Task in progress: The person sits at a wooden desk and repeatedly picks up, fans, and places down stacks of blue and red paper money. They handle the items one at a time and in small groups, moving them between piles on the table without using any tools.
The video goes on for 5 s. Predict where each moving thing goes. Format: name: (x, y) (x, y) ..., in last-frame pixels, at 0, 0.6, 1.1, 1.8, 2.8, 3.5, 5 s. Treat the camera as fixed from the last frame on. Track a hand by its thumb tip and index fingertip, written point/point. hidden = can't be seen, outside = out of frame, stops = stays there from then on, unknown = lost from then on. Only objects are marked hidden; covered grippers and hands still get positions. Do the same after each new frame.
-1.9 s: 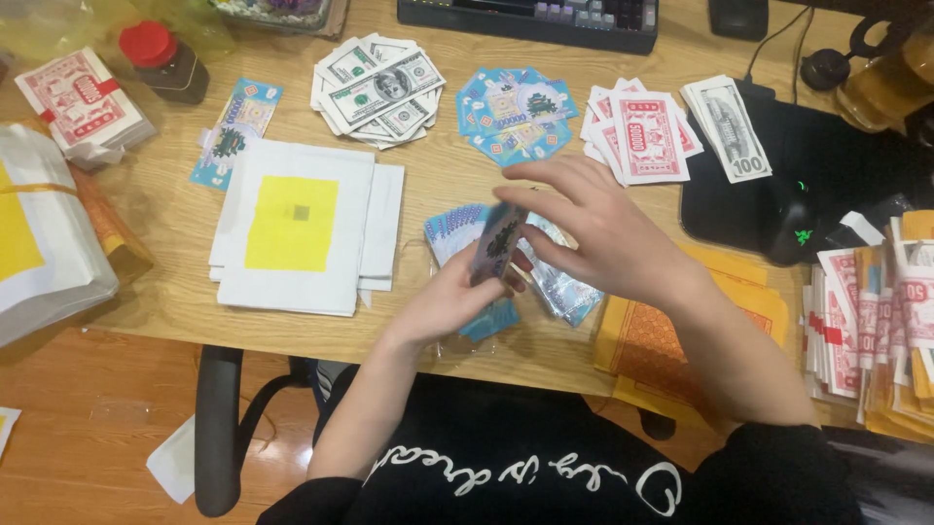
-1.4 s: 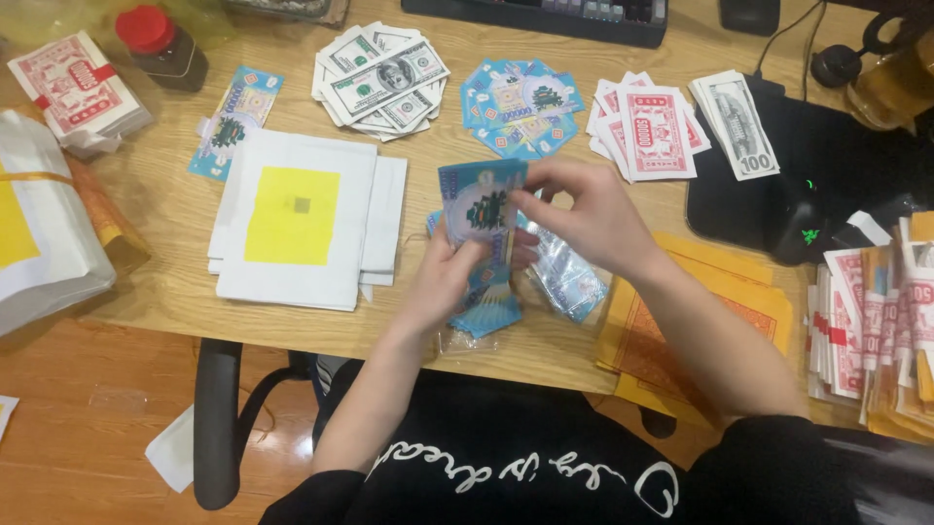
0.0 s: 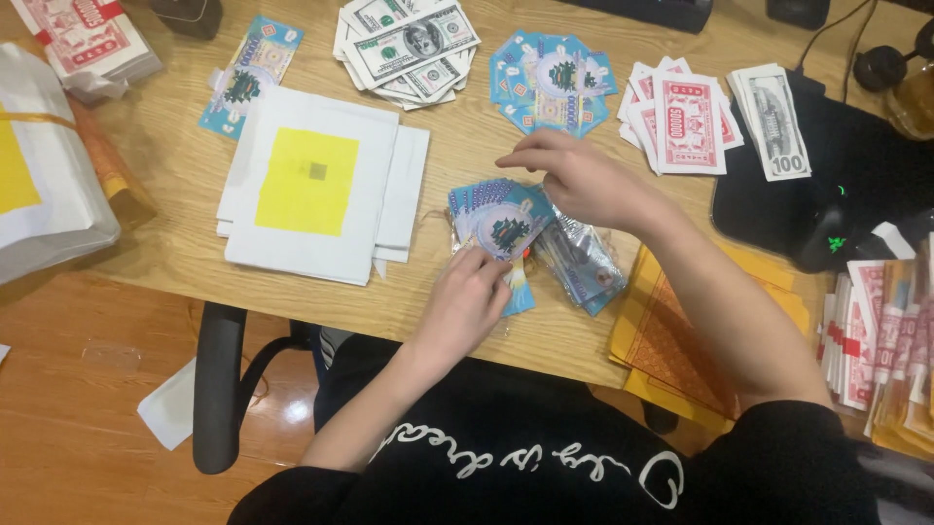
small bunch of blue banknotes: (506, 236) (502, 241) (500, 240) (506, 241) (496, 234) (513, 152) (538, 96)
left hand: (500, 281)/(510, 270) (500, 279)/(510, 270) (499, 280)/(509, 273) (509, 270)/(484, 191) (494, 273)/(514, 239) (454, 231)/(457, 180) (496, 293)/(499, 293)
right hand: (557, 171)/(503, 167) (542, 182)/(495, 180) (537, 187)/(496, 184) (531, 233)/(493, 178) (529, 220)/(488, 180) (586, 121)/(575, 102) (497, 229)/(489, 210)

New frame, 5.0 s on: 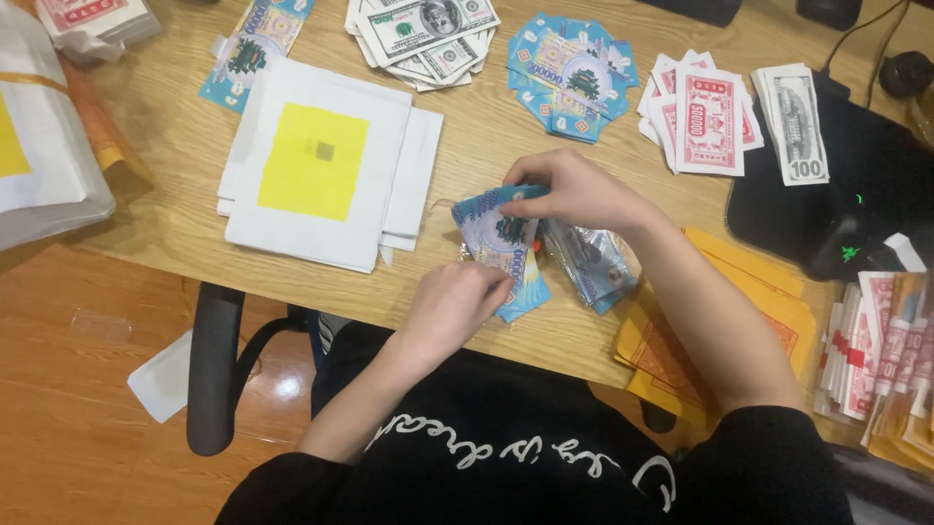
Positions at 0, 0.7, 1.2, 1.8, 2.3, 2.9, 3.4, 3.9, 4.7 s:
small bunch of blue banknotes: (504, 245) (540, 238) (535, 238) (524, 242) (526, 226) (515, 215) (610, 80) (579, 81) (579, 81)
stack of blue banknotes: (507, 260) (507, 260) (507, 260) (507, 260) (507, 260) (507, 260) (507, 260) (506, 236) (524, 235)
left hand: (505, 283)/(508, 283) (532, 243)/(498, 275) (524, 243)/(485, 278) (512, 245)/(503, 268) (536, 247)/(549, 187) (531, 249)/(549, 212) (491, 227)/(517, 188) (511, 291)/(496, 313) (524, 234)/(558, 241)
right hand: (511, 217)/(503, 196) (544, 203)/(542, 150) (540, 195)/(533, 150) (547, 210)/(550, 201) (550, 216)/(542, 175) (552, 202)/(525, 158) (682, 38)/(678, 38) (639, 41)/(652, 30) (542, 198)/(526, 170)

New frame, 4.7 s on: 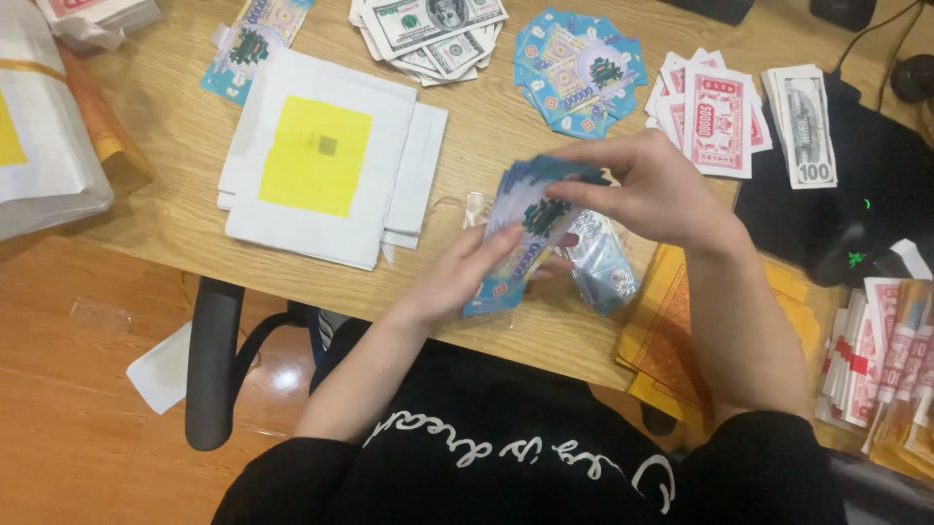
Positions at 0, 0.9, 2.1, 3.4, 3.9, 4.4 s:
stack of blue banknotes: (528, 233) (501, 207) (487, 185) (485, 186) (504, 196) (517, 180)
left hand: (527, 233)/(562, 239) (500, 173)/(504, 193) (441, 146)/(455, 146) (471, 164)/(440, 139) (496, 177)/(462, 148) (519, 178)/(496, 162)
right hand: (546, 195)/(531, 167) (562, 169)/(563, 128) (528, 151)/(544, 132) (531, 165)/(542, 133) (522, 177)/(530, 133) (524, 170)/(531, 145)

